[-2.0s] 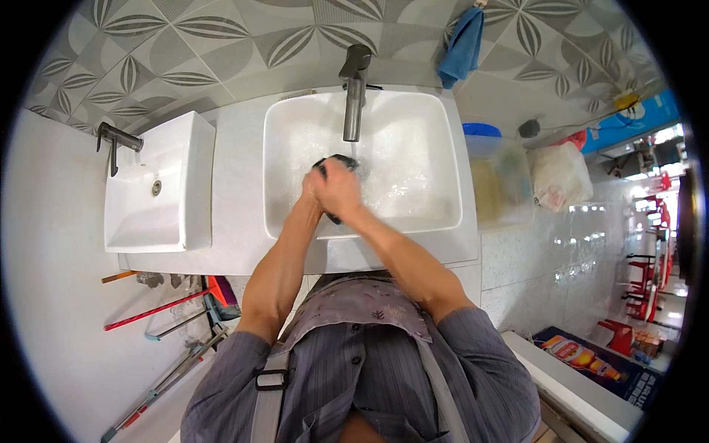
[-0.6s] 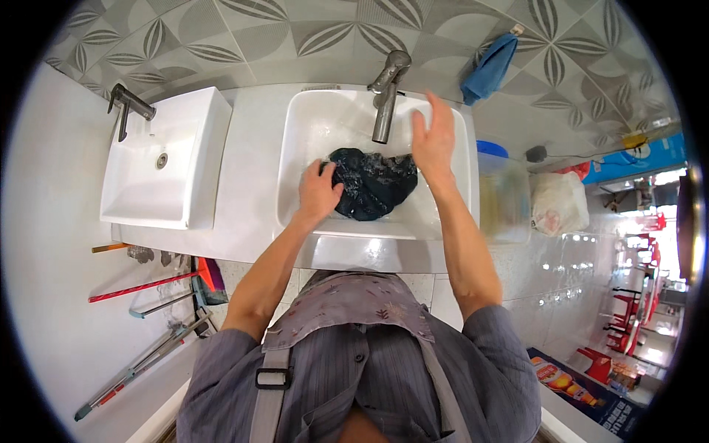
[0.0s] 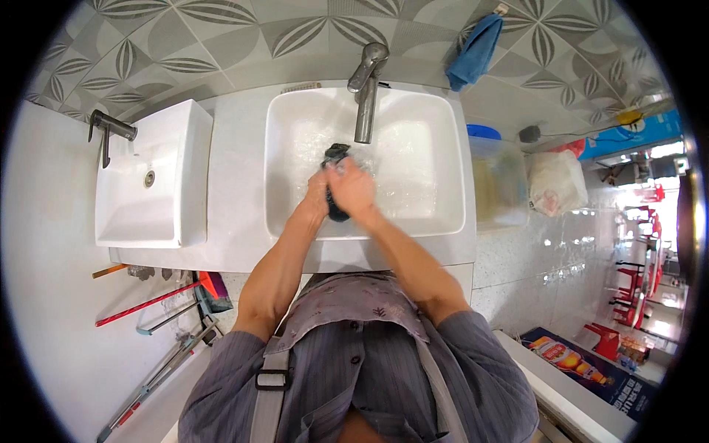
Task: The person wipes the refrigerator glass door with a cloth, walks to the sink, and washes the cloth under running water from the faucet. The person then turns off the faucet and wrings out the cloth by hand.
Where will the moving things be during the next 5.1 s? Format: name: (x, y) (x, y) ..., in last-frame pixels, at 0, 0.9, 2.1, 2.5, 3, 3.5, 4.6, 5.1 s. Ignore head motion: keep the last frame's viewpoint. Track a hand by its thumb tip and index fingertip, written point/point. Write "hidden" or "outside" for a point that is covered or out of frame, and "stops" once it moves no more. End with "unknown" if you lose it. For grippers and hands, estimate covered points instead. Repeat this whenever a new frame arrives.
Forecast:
dark cloth: (336, 183) (363, 174) (327, 165) (351, 169) (362, 169) (348, 175) (341, 179) (365, 173)
left hand: (339, 157)/(353, 164) (350, 155)/(356, 163) (316, 146)/(335, 158) (342, 151)/(350, 153) (328, 162)/(324, 163) (334, 151)/(349, 160) (327, 157)/(337, 163) (337, 166)/(335, 160)
right hand: (337, 169)/(348, 166) (389, 149)/(395, 149) (330, 174)/(334, 162) (357, 151)/(362, 153) (382, 157)/(396, 149) (361, 153)/(370, 154) (346, 171)/(353, 161) (401, 156)/(407, 149)

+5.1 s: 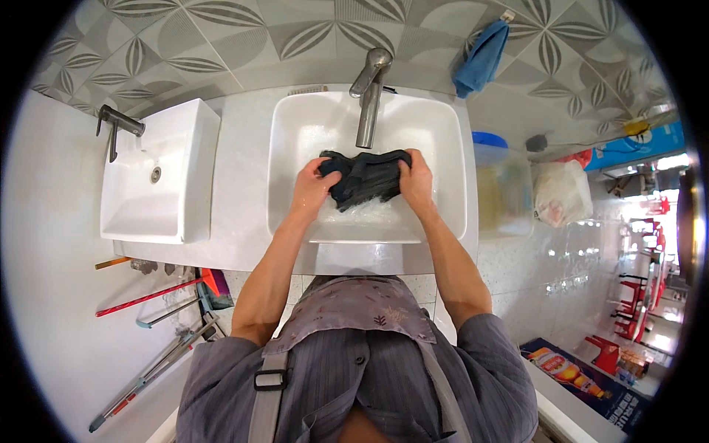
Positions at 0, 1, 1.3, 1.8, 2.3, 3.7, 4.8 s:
dark cloth: (364, 177) (356, 180) (332, 160) (359, 183) (342, 188) (352, 182) (336, 179)
left hand: (337, 169)/(335, 163) (327, 183)/(309, 162) (312, 158)/(333, 164) (326, 161)/(338, 171) (333, 159)/(346, 165) (344, 155)/(357, 163) (319, 160)/(341, 165)
right hand: (401, 160)/(407, 153) (405, 160)/(417, 150) (319, 182)/(323, 169) (391, 152)/(400, 145) (344, 167)/(353, 168) (353, 165)/(366, 164) (321, 183)/(327, 183)

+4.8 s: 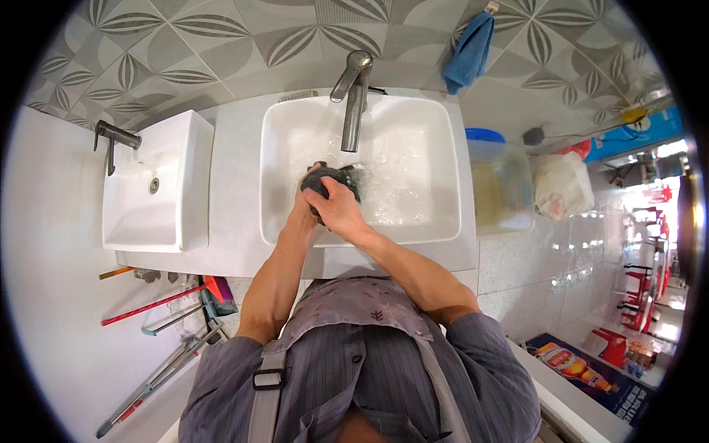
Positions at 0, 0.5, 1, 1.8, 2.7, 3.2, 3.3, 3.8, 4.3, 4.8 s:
dark cloth: (328, 183) (349, 178) (351, 177) (341, 185) (356, 190) (355, 191) (364, 188) (348, 189) (341, 180) (359, 186)
left hand: (311, 165)/(333, 169) (319, 165)/(337, 175) (325, 161)/(335, 166) (330, 156)/(341, 164) (348, 198)/(338, 179) (339, 205)/(323, 186) (348, 183)/(342, 183) (334, 168)/(346, 174) (318, 163)/(335, 175) (334, 174)/(322, 173)
right hand: (312, 188)/(319, 188) (369, 170)/(377, 160) (374, 157)/(384, 156) (357, 154)/(364, 154) (375, 182)/(378, 164) (387, 179)/(397, 167) (373, 182)/(380, 177) (361, 160)/(371, 162) (309, 192)/(317, 184) (386, 171)/(400, 156)

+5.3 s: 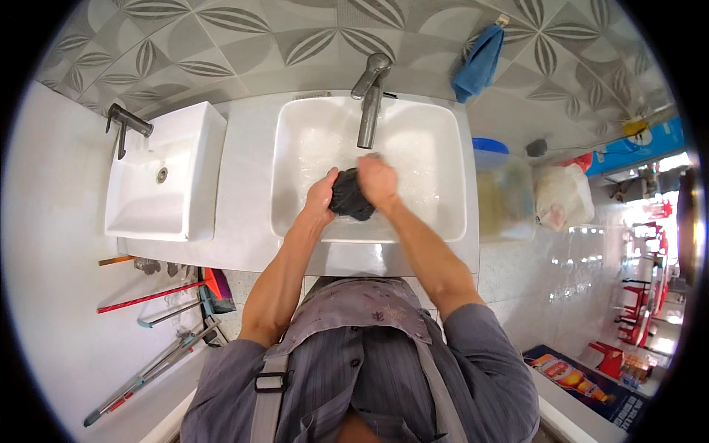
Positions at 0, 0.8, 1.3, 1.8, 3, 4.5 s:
dark cloth: (351, 194) (359, 184) (333, 189) (347, 184) (341, 177) (354, 186)
left hand: (333, 167)/(347, 174) (323, 162)/(337, 170) (325, 164)/(339, 167) (351, 218)/(353, 193) (329, 165)/(345, 174) (326, 189)/(311, 173)
right hand: (364, 168)/(364, 168) (383, 159)/(394, 150) (327, 172)/(340, 172) (365, 200)/(370, 177) (342, 180)/(350, 171) (405, 165)/(413, 158)

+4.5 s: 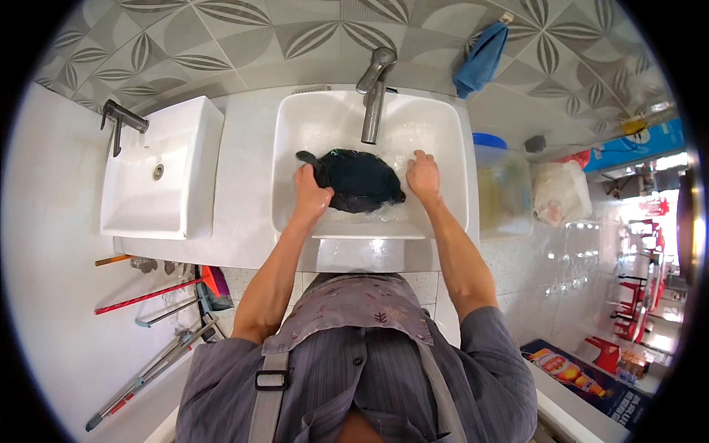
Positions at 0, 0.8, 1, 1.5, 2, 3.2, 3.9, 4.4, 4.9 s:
dark cloth: (357, 181) (361, 180) (365, 180) (355, 182) (334, 189) (365, 179) (370, 182) (370, 180) (348, 186)
left hand: (328, 184)/(313, 167) (337, 163)/(347, 168) (335, 162)/(345, 169) (341, 159)/(353, 165) (314, 154)/(332, 163) (336, 153)/(353, 163) (345, 176)/(342, 174) (356, 195)/(340, 187) (341, 167)/(352, 166)
right hand: (408, 161)/(416, 154) (385, 149)/(389, 151) (380, 164)/(391, 154) (350, 146)/(361, 149) (324, 180)/(326, 170) (385, 174)/(404, 161) (398, 174)/(417, 169) (395, 190)/(407, 173) (347, 198)/(347, 187)

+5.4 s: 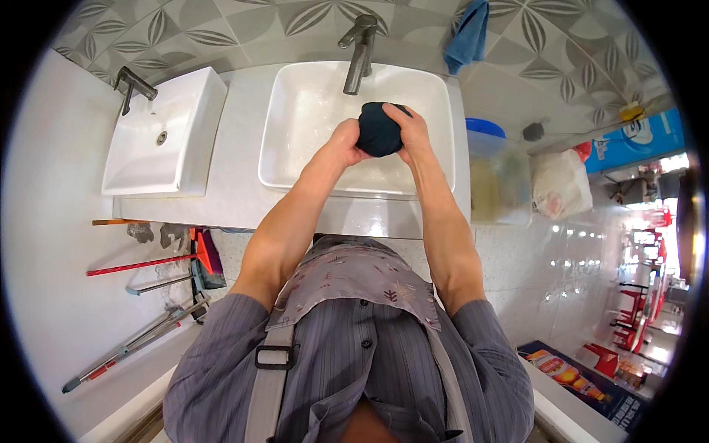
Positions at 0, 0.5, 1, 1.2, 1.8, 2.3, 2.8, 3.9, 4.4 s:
dark cloth: (379, 130) (363, 132) (375, 142) (372, 141) (333, 150) (358, 139) hidden hidden (443, 129)
left hand: (365, 121)/(379, 122) (354, 113)/(363, 119) (373, 128)/(370, 131) (369, 128)/(367, 120) (362, 124)/(375, 158) (368, 106)/(366, 125) (356, 115)/(366, 123) (349, 137)/(359, 131) (410, 124)/(414, 128)
right hand: (391, 102)/(383, 106) (350, 127)/(359, 122) (381, 124)/(378, 121) (376, 123)/(370, 121) (334, 185)/(328, 178) (350, 162)/(351, 159) (346, 147)/(351, 144) (350, 147)/(358, 142) (440, 130)/(465, 110)

